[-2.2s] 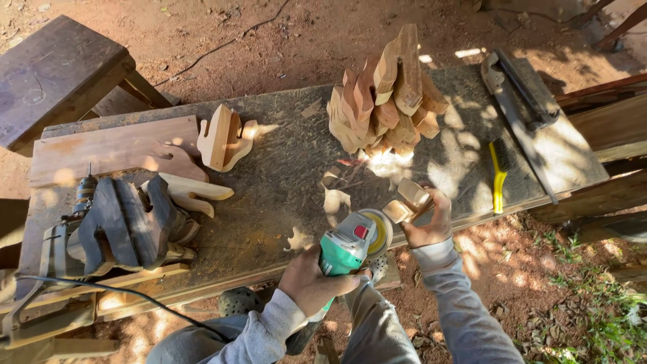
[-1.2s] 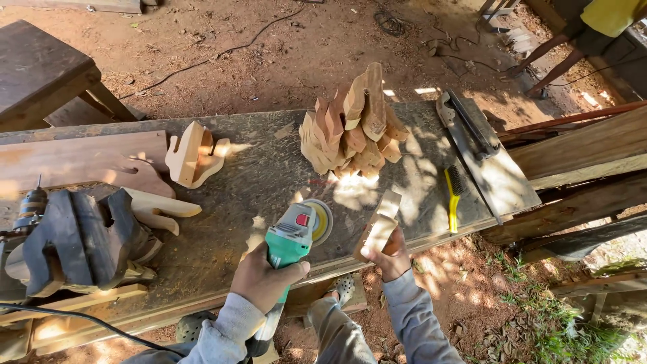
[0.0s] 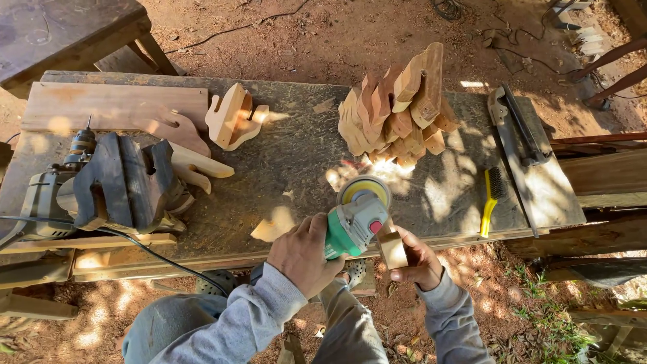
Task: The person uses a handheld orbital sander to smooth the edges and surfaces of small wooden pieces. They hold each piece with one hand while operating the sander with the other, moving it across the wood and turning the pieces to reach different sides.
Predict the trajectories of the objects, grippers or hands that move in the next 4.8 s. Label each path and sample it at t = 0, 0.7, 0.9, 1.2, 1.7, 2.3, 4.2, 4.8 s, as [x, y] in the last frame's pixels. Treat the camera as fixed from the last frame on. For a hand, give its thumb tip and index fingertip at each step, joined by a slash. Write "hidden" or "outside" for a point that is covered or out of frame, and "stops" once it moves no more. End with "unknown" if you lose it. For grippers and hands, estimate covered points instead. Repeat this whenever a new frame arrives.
green and silver power sander: [351, 226] [320, 206] [317, 206] [316, 202] [308, 198] [308, 198] [310, 199] [335, 224]
forked wooden piece: [391, 247] [385, 248] [384, 252] [383, 245] [379, 231] [376, 225] [336, 225] [358, 252]
left hand: [338, 253]/[324, 226] [324, 238]/[301, 223] [333, 237]/[304, 223] [332, 232]/[305, 220] [328, 231]/[301, 220] [330, 228]/[304, 217] [332, 226]/[308, 218] [350, 251]/[323, 239]
right hand: [394, 279]/[387, 228] [396, 262]/[383, 233] [414, 241]/[382, 242] [402, 242]/[379, 231] [374, 250]/[397, 229] [370, 244]/[388, 231] [362, 214]/[362, 193] [360, 276]/[364, 258]

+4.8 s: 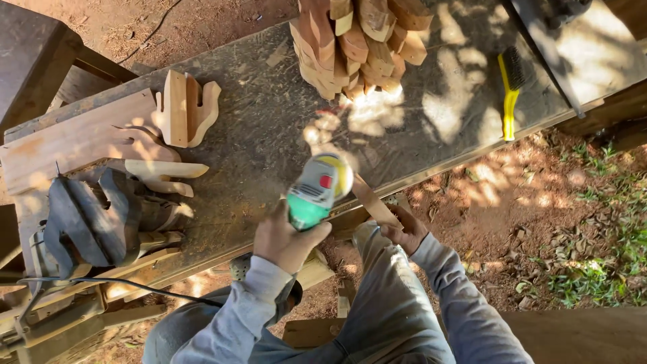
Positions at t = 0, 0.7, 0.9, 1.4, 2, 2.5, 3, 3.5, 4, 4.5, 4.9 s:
green and silver power sander: [312, 195] [354, 215] [352, 213] [338, 203] [342, 203] [362, 225] [342, 210] [335, 204] [331, 199] [347, 206] [352, 210]
forked wooden piece: [373, 202] [386, 218] [384, 218] [376, 215] [377, 216] [388, 223] [379, 220] [376, 219] [372, 216] [379, 220] [380, 222]
left hand: [335, 221]/[308, 214] [358, 239]/[339, 225] [356, 239]/[338, 225] [344, 232]/[325, 217] [343, 227]/[323, 215] [360, 250]/[341, 234] [352, 240]/[333, 225] [346, 235]/[328, 218] [335, 227]/[316, 216] [347, 230]/[330, 217] [348, 238]/[332, 224]

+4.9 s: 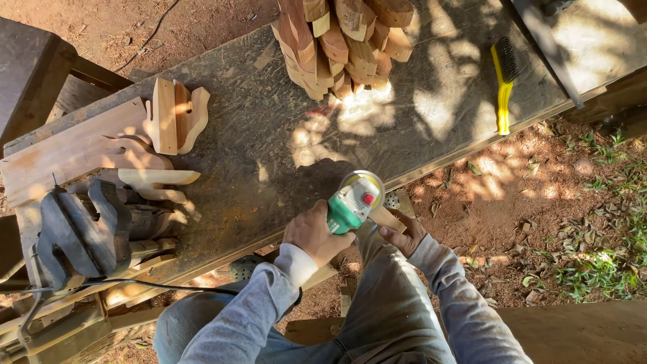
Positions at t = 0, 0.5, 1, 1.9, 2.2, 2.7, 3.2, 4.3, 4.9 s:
green and silver power sander: [350, 207] [334, 195] [326, 190] [331, 204] [326, 202] [323, 195] [352, 219] [332, 195] [337, 207]
forked wooden piece: [385, 216] [378, 213] [373, 209] [380, 215] [377, 213] [368, 212] [382, 224] [368, 213] [373, 215]
left hand: [346, 236]/[331, 222] [337, 224]/[321, 212] [328, 216]/[312, 202] [341, 231]/[323, 217] [331, 229]/[313, 218] [329, 218]/[310, 210] [347, 244]/[335, 228] [331, 220]/[312, 209] [335, 233]/[317, 220]
right hand: [381, 228]/[384, 211] [378, 233]/[382, 210] [381, 234]/[384, 213] [379, 233]/[382, 212] [379, 234]/[383, 212] [375, 243]/[376, 218] [375, 239]/[374, 220] [376, 243]/[372, 215] [381, 243]/[374, 214]

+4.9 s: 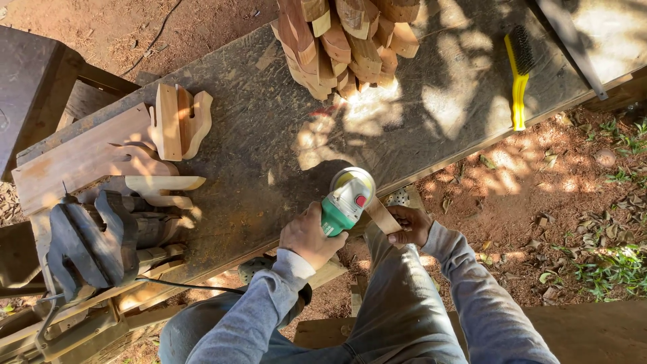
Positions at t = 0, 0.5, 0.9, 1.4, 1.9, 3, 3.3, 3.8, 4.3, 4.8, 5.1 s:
green and silver power sander: [343, 208] [332, 198] [341, 208] [335, 202] [342, 208] [333, 198] [343, 209] [341, 209] [334, 200] [345, 211] [347, 212]
left hand: [341, 235]/[323, 221] [335, 223]/[316, 213] [342, 230]/[325, 216] [341, 230]/[322, 218] [347, 234]/[330, 221] [342, 227]/[325, 216] [341, 233]/[324, 217] [341, 234]/[321, 221] [346, 227]/[322, 218] [344, 231]/[327, 215] [344, 235]/[328, 220]

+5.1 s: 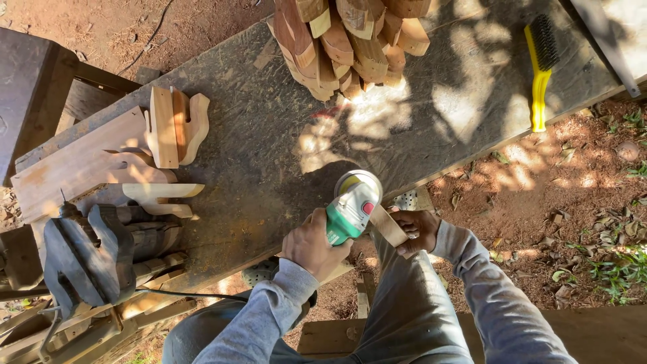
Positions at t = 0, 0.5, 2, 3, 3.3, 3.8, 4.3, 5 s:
green and silver power sander: [349, 215] [332, 205] [328, 206] [338, 210] [337, 211] [333, 213] [338, 212] [342, 213]

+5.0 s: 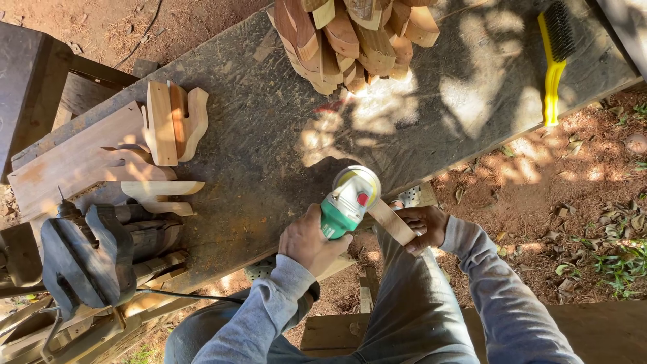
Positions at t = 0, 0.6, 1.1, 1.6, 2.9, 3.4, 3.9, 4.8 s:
green and silver power sander: [344, 208] [342, 205] [337, 199] [345, 211] [341, 210] [338, 209] [331, 206] [215, 227]
forked wooden piece: [390, 220] [390, 221] [391, 218] [396, 222] [395, 221] [396, 223] [392, 223] [352, 273]
left hand: [346, 236]/[327, 223] [352, 231]/[333, 216] [352, 229]/[329, 215] [350, 240]/[332, 226] [343, 237]/[325, 223] [355, 236]/[334, 220] [347, 235]/[326, 221] [246, 246]/[232, 245]
right hand: [410, 253]/[392, 215] [409, 251]/[391, 211] [411, 250]/[391, 209] [412, 252]/[393, 213] [416, 252]/[399, 215] [413, 255]/[392, 215] [409, 260]/[390, 215] [339, 297]/[344, 255]

